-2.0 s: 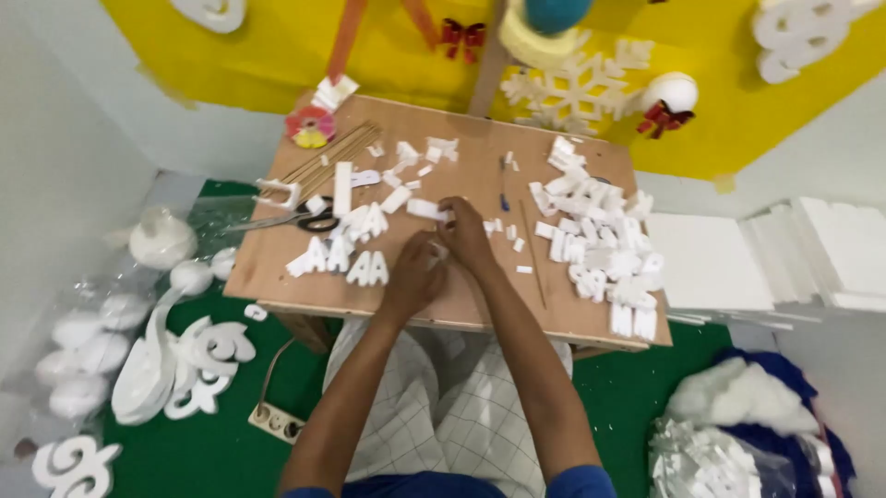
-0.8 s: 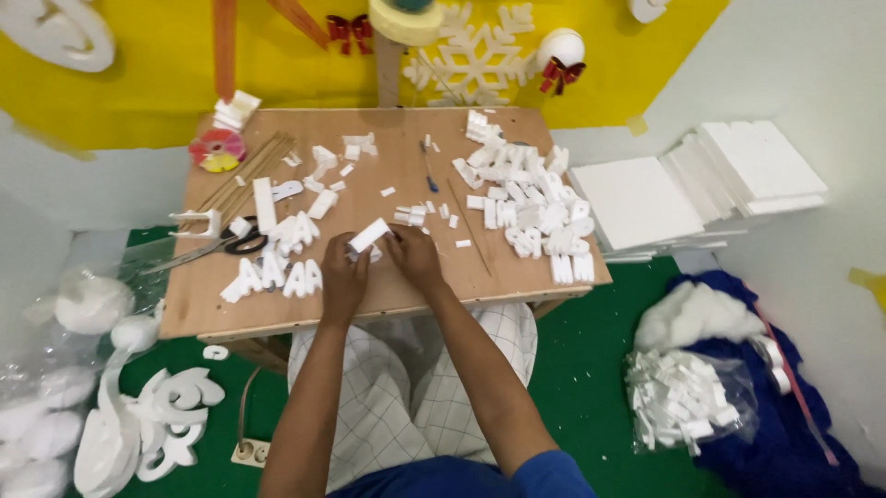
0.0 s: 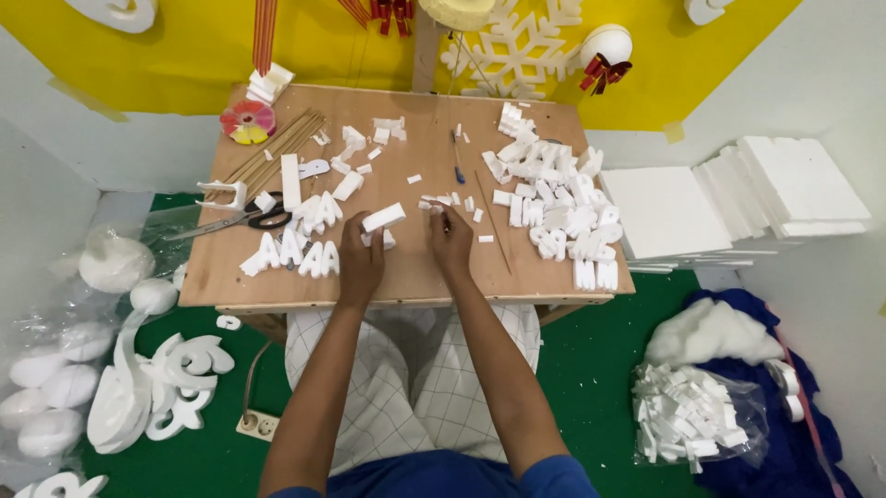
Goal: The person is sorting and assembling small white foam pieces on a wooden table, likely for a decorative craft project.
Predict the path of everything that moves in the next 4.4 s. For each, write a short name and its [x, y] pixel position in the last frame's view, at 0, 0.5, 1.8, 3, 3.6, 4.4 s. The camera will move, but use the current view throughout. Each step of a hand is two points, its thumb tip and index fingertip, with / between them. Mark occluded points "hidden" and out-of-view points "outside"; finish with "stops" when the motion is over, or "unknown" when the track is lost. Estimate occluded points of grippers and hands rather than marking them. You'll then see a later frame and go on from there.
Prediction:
white rectangular foam block: [383, 217] [401, 180] [426, 153] [388, 192] stops
left hand: [378, 226]/[368, 213] [408, 188]/[395, 174] [421, 155]/[411, 133] [313, 190]/[309, 174] [411, 232]/[414, 219] [406, 226]/[408, 219]
right hand: [436, 210]/[432, 201] [459, 191]/[456, 172] [426, 166]/[431, 151] [406, 197]/[403, 179] [509, 156]/[518, 135] [562, 138]/[583, 98]

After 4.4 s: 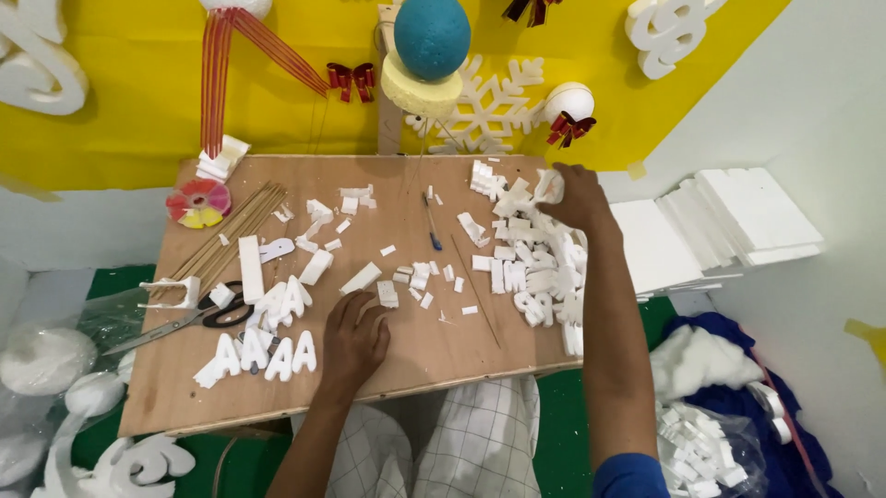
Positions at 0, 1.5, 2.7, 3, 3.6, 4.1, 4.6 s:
chunky white foam piece: [550, 185] [538, 221] [539, 207] [527, 198] [527, 198] [548, 198] [565, 218]
right hand: [537, 208]/[554, 166] [539, 231]/[549, 218] [534, 223]/[531, 195] [534, 213]/[538, 185] [541, 193]/[535, 197] [550, 196]/[557, 189] [580, 204]/[591, 204]

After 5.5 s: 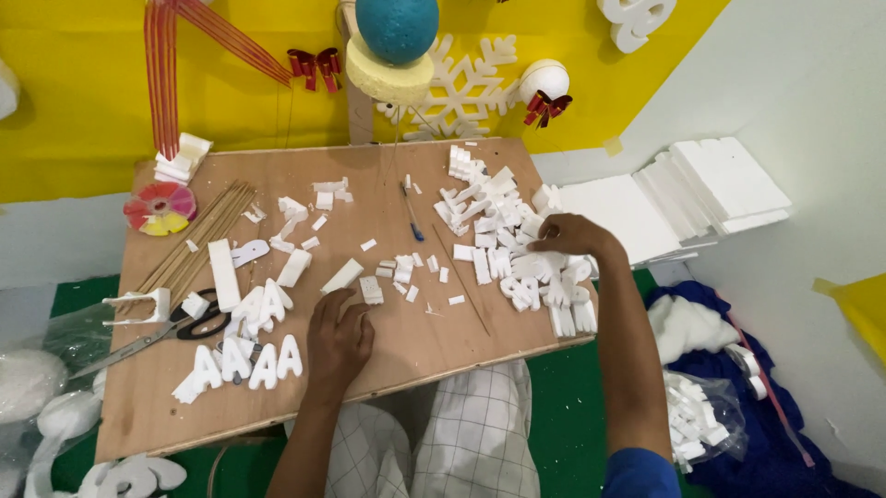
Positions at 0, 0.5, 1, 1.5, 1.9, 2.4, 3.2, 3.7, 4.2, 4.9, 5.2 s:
right hand: [529, 248]/[541, 239] [519, 255]/[517, 237] [546, 262]/[542, 250] [516, 291]/[518, 278] [545, 311]/[528, 282] [538, 311]/[521, 278] [522, 300]/[512, 257] [556, 243]/[566, 222] [558, 222]/[566, 226] [514, 158]/[517, 143] [445, 162]/[461, 136]

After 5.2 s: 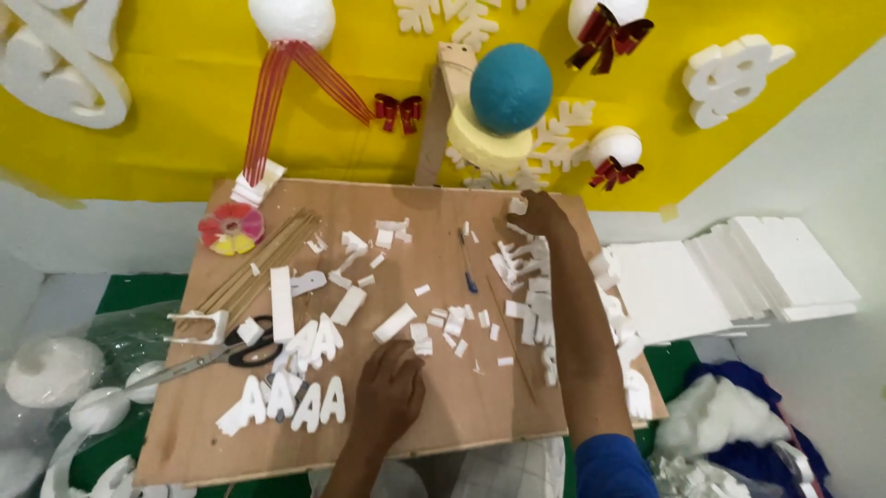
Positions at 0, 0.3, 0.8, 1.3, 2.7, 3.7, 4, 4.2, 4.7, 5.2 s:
small white foam letter: hidden hidden hidden hidden [528, 208] [530, 206] [523, 208] [499, 226] [488, 234] [486, 232]
right hand: [506, 216]/[523, 191] [500, 213]/[514, 205] [525, 218]/[527, 205] [526, 214]/[531, 203] [521, 214]/[530, 211] [516, 221]/[532, 207] [511, 208]/[521, 204] [491, 241]/[513, 241] [489, 243]/[507, 237] [485, 256]/[501, 240]

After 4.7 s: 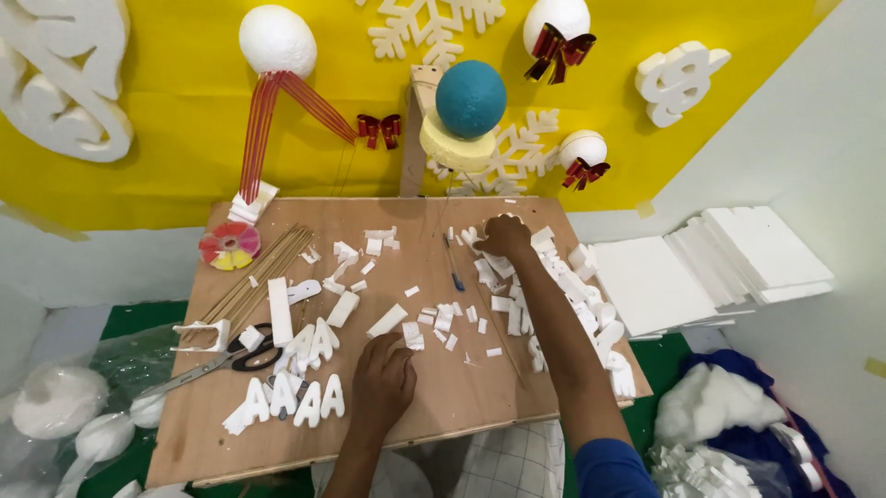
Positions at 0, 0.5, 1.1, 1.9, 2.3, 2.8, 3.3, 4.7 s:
small white foam letter: [471, 237] [469, 236] [428, 278] [425, 276] [424, 266] [424, 260] stops
left hand: [405, 358]/[409, 351] [407, 360]/[409, 352] [407, 347]/[409, 335] [429, 294]/[414, 264] [428, 284]/[414, 254] [431, 276]/[412, 248] stops
right hand: [472, 245]/[489, 238] [469, 258]/[484, 242] [425, 296]/[439, 283] [443, 291]/[443, 278] [442, 285]/[439, 276] [442, 283]/[438, 273] [441, 281]/[437, 269] [437, 278]/[436, 268]

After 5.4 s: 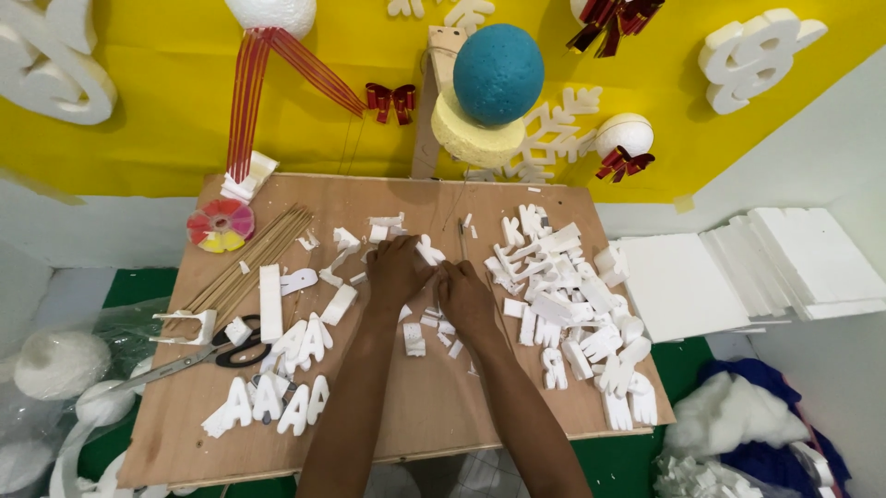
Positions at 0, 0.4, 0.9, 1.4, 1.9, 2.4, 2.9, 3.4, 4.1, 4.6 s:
small white foam letter: [431, 250] [429, 249] [428, 249] [427, 249] [427, 250] [429, 250] [423, 251] [404, 247] [564, 279] [567, 266]
left hand: [434, 268]/[418, 238] [432, 267]/[417, 238] [432, 267]/[415, 237] [433, 266]/[414, 237] [432, 268]/[415, 239] [432, 265]/[416, 238] [428, 268]/[411, 240] [412, 268]/[388, 234] [552, 303]/[571, 260] [557, 289]/[574, 246]
right hand: [443, 280]/[443, 266] [444, 282]/[442, 266] [442, 281]/[441, 264] [441, 281]/[440, 264] [443, 284]/[441, 277] [448, 287]/[447, 282] [444, 288]/[446, 284] [454, 283]/[453, 286] [583, 255]/[559, 251] [592, 250]/[582, 248]

